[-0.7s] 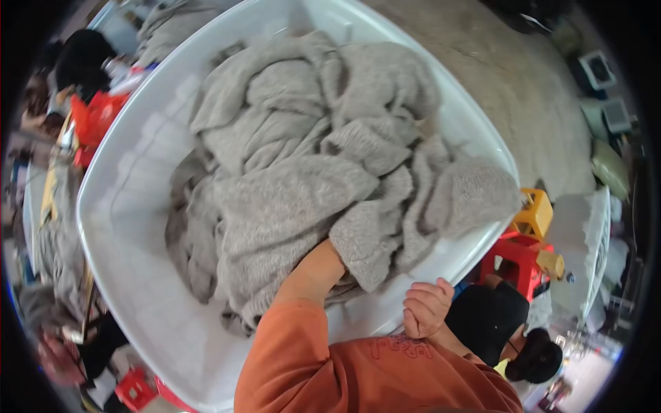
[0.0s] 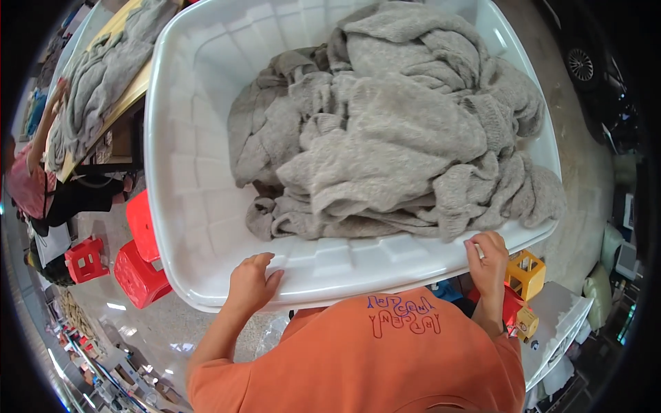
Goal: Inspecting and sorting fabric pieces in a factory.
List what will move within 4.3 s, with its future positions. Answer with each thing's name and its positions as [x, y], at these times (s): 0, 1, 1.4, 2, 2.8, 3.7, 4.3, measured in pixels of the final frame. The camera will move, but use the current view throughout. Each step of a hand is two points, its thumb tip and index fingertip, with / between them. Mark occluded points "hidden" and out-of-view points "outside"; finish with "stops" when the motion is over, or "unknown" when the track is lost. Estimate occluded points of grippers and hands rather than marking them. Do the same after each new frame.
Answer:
left hand: [280, 274]/[272, 259] [150, 340]/[142, 333] [107, 314]/[103, 308] [61, 291]/[57, 280] [45, 155]/[47, 149] [52, 122]/[52, 115] [67, 94]/[62, 89]
right hand: [465, 246]/[470, 247] [148, 328]/[141, 322] [104, 274]/[93, 261] [95, 249]/[87, 238] [66, 183]/[66, 169] [75, 111]/[77, 99] [54, 108]/[59, 100]

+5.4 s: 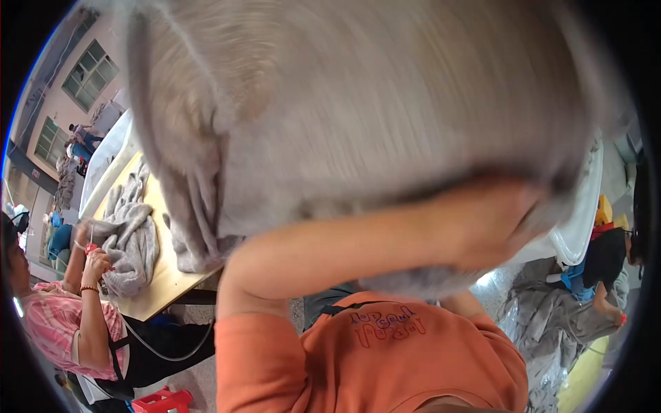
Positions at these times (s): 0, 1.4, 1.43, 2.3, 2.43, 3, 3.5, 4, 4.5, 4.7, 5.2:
grey knit sweater: [341, 124] [327, 241] [330, 241] [332, 250] [336, 244] [353, 117] [330, 207] [363, 254] [358, 253] [358, 254] [366, 248]
left hand: [539, 231]/[535, 207] [380, 221]/[377, 179] [380, 225]/[376, 186] [345, 243]/[364, 220] [319, 221]/[329, 194] [284, 123]/[269, 70] [202, 218]/[219, 112] [361, 235]/[364, 229] [313, 236]/[308, 231] [328, 226]/[332, 238] [325, 232]/[323, 228]
right hand: [408, 247]/[398, 240] [357, 219]/[347, 202] [364, 217]/[358, 204] [336, 220]/[325, 211] [340, 201]/[334, 199] [513, 190]/[519, 183] [482, 233]/[480, 201] [381, 233]/[383, 219] [366, 224]/[361, 217] [365, 235]/[359, 227] [376, 255]/[370, 247]

